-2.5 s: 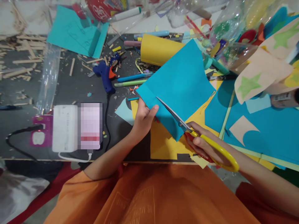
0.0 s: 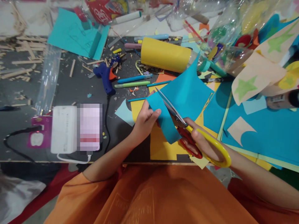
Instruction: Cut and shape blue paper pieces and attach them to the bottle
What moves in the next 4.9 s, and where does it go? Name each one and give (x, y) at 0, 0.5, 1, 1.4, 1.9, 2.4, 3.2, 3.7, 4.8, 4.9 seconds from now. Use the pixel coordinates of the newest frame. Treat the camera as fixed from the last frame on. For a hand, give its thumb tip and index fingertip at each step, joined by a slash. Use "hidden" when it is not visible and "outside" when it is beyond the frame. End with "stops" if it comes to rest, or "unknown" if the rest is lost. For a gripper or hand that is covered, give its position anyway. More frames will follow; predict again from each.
red and yellow handled scissors: (189, 129) (197, 128) (220, 130) (231, 134) (216, 112) (215, 122) (217, 130) (212, 114) (210, 105) (210, 105)
large blue paper sheet: (185, 96) (184, 86) (187, 88) (187, 88) (187, 88) (188, 99) (186, 118) (189, 123) stops
blue paper strip: hidden (157, 113) (150, 113) (149, 113) (161, 126) (144, 111) (142, 110) (142, 111) (161, 108) (162, 108)
yellow paper sheet: (166, 144) (166, 144) (166, 144) (166, 144) (166, 144) (179, 144) (177, 153) (179, 155) stops
left hand: (163, 108)/(161, 95) (157, 106)/(156, 103) (142, 99)/(148, 105) (142, 99)/(150, 107) (163, 108)/(159, 117) (137, 94)/(138, 100) (135, 93)/(137, 96) (138, 94)/(140, 97) (166, 95)/(165, 95) (167, 97)/(166, 96)
right hand: (190, 131)/(182, 135) (203, 130)/(192, 136) (209, 130)/(210, 127) (222, 137)/(224, 129) (209, 115)/(209, 105) (213, 124)/(206, 114) (217, 135)/(209, 122) (212, 117)/(207, 106) (170, 113)/(160, 109) (171, 111)/(161, 108)

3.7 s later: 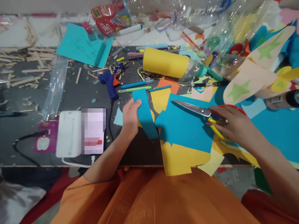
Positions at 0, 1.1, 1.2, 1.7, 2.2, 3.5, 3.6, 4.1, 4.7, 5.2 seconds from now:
red and yellow handled scissors: (212, 116) (209, 107) stops
blue paper strip: (145, 114) (163, 111) (164, 111) (159, 105) (168, 104) stops
left hand: (141, 99)/(143, 101) (168, 100)/(166, 99) (168, 101)/(167, 100) (161, 99)/(161, 97) (167, 105)/(169, 102) (162, 102)/(159, 99) (162, 102)/(159, 99) (161, 102)/(158, 100) (166, 104)/(160, 98) (166, 102)/(160, 105)
right hand: (211, 119)/(207, 109) (172, 116)/(162, 112) (173, 114)/(163, 111) (174, 105)/(162, 98) (169, 111)/(173, 119) (177, 102)/(179, 104) (177, 102)/(179, 104) (177, 102)/(178, 103) (177, 102)/(178, 104) (177, 102)/(173, 101)

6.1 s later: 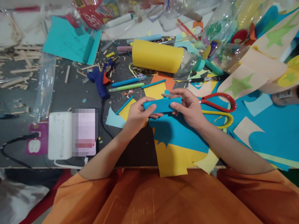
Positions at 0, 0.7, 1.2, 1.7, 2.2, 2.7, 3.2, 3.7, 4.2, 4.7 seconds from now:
right hand: (169, 105)/(170, 95) (165, 106)/(170, 115) (166, 105)/(167, 107) (166, 106)/(167, 106) (166, 106)/(168, 107) (169, 102)/(171, 105) (168, 102)/(169, 103) (166, 103)/(165, 105) (165, 107)/(167, 109) (164, 107)/(167, 110)

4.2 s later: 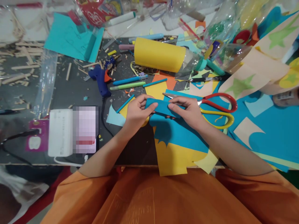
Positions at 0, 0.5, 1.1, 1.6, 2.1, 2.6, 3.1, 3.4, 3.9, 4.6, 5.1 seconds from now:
left hand: (160, 104)/(153, 103) (161, 105)/(154, 104) (159, 102)/(151, 103) (154, 99)/(148, 100) (151, 100)/(154, 100) (151, 102)/(156, 96) (148, 103)/(156, 96) (151, 101)/(156, 98) (150, 102)/(155, 97) (151, 100)/(148, 99) (159, 105)/(158, 105)
right hand: (166, 105)/(168, 108) (165, 106)/(168, 109) (167, 103)/(170, 107) (168, 102)/(172, 105) (170, 101)/(173, 105) (172, 101)/(172, 104) (172, 101)/(173, 104) (171, 101)/(173, 104) (170, 101)/(172, 105) (176, 99)/(171, 104) (165, 110)/(164, 106)

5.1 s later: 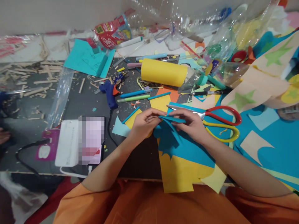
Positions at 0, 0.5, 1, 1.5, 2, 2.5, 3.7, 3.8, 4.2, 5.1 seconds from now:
red and yellow handled scissors: (210, 117) (210, 117) (210, 117) (208, 118) (226, 120) (212, 126) (206, 127) (206, 127) (207, 127) (219, 121)
blue paper strip: (169, 123) (167, 123) (162, 121) (160, 117) (160, 120) (164, 122) (164, 125) (164, 125) (163, 125) (153, 117)
left hand: (164, 118)/(163, 118) (171, 125)/(166, 116) (164, 119)/(165, 109) (158, 116)/(163, 107) (156, 117)/(163, 107) (165, 123)/(169, 107) (165, 124)/(170, 108) (165, 124)/(170, 108) (161, 121)/(169, 106) (151, 109)/(156, 105)
right hand: (170, 123)/(169, 118) (171, 119)/(180, 123) (190, 119)/(187, 116) (217, 124)/(202, 111) (215, 128)/(217, 114) (207, 138)/(204, 120) (199, 138)/(196, 122) (199, 138)/(195, 122) (201, 140)/(198, 122) (221, 126)/(219, 113)

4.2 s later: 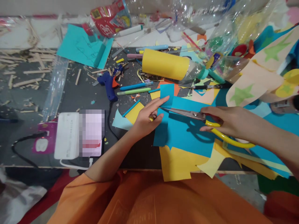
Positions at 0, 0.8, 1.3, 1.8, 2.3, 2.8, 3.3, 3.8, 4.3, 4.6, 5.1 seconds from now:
red and yellow handled scissors: (206, 119) (217, 114) (220, 115) stops
blue paper strip: (164, 117) (154, 110) (152, 115) (152, 115) (155, 117) (157, 104) (157, 104) (161, 95) (158, 103) (163, 101) (160, 102)
plastic bottle wrapped in yellow paper: (173, 67) (173, 67) (173, 67) (173, 67) (199, 31) (215, 85) (209, 92) (210, 92) (209, 93) (209, 94) (208, 96)
left hand: (162, 114)/(170, 99) (152, 102)/(156, 98) (151, 104)/(156, 98) (153, 118)/(152, 109) (156, 119)/(156, 115) (162, 106)/(152, 112) (164, 108)/(153, 113) (162, 107)/(157, 101) (167, 112)/(161, 98) (166, 114)/(163, 101) (166, 115)/(163, 99)
right hand: (201, 131)/(197, 115) (218, 118)/(217, 107) unknown

